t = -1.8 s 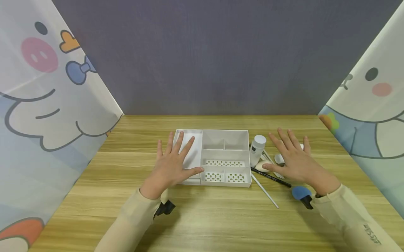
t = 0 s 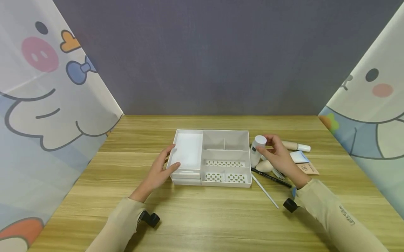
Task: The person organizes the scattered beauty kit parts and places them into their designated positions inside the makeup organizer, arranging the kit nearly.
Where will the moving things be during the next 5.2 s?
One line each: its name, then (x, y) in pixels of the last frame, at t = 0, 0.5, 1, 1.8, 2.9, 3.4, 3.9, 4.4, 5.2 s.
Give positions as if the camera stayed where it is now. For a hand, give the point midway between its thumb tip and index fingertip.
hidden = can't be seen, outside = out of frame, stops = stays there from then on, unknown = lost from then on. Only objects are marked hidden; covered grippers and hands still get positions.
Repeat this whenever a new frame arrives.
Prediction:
white cylindrical bottle with dark label: (257, 150) (257, 150) (258, 150) (260, 143) (255, 130) (248, 128) (238, 128) (227, 131) (216, 132)
left hand: (175, 155) (175, 156) (175, 156) (175, 157) (175, 157) (175, 160) (175, 163) (176, 166) (174, 167)
right hand: (262, 144) (262, 143) (263, 143) (267, 132) (263, 116) (255, 113) (244, 114) (231, 118) (218, 122)

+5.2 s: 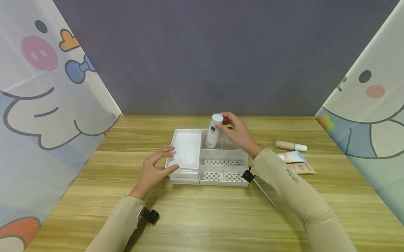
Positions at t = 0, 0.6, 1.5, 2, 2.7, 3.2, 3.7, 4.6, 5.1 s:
white cylindrical bottle with dark label: (214, 131) (208, 137) stops
right hand: (217, 121) (207, 131) (207, 134) (210, 131) (239, 118) (263, 117) (281, 120) (303, 139) (305, 147)

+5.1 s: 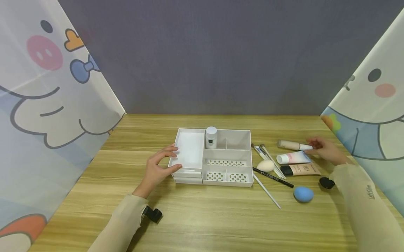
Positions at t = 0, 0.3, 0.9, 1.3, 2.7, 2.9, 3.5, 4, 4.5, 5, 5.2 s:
beige foundation bottle with white cap: (295, 146) (295, 146) (293, 145) (288, 140) (281, 139) (281, 139) (279, 137) (277, 132) (267, 130) (260, 127) (256, 126)
right hand: (311, 147) (311, 149) (311, 148) (307, 139) (289, 128) (287, 127) (284, 128) (281, 123) (275, 119) (267, 116) (261, 115)

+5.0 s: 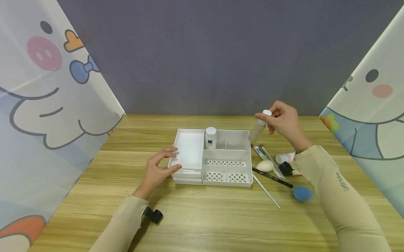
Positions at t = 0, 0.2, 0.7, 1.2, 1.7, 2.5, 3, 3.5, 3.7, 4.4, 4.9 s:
beige foundation bottle with white cap: (259, 127) (255, 126) (239, 129) (230, 131) (226, 135) (222, 140) stops
right hand: (266, 116) (261, 116) (245, 119) (235, 124) (229, 129) (223, 136) (220, 140) (219, 142) (219, 142) (230, 135) (243, 131)

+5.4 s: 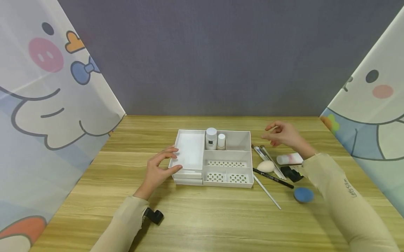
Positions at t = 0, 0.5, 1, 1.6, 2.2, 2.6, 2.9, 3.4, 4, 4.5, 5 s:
white, pink and blue squeeze tube: (292, 159) (292, 159) (292, 159) (292, 159) (292, 158) (291, 157) (291, 156) (288, 150) (286, 145) (283, 141) (279, 138)
right hand: (266, 133) (285, 138) (300, 147) (308, 156) (306, 156) (307, 158) (305, 157) (302, 153) (302, 147) (299, 138) (295, 133)

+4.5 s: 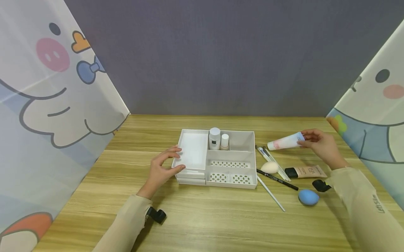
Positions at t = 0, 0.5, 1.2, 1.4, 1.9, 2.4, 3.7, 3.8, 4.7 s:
white, pink and blue squeeze tube: (287, 142) (284, 140) (282, 136) (281, 134) (278, 130) (275, 126) (251, 125) (249, 127) (240, 139)
right hand: (305, 139) (300, 133) (296, 127) (293, 124) (290, 118) (285, 112) (259, 113) (257, 114) (245, 129)

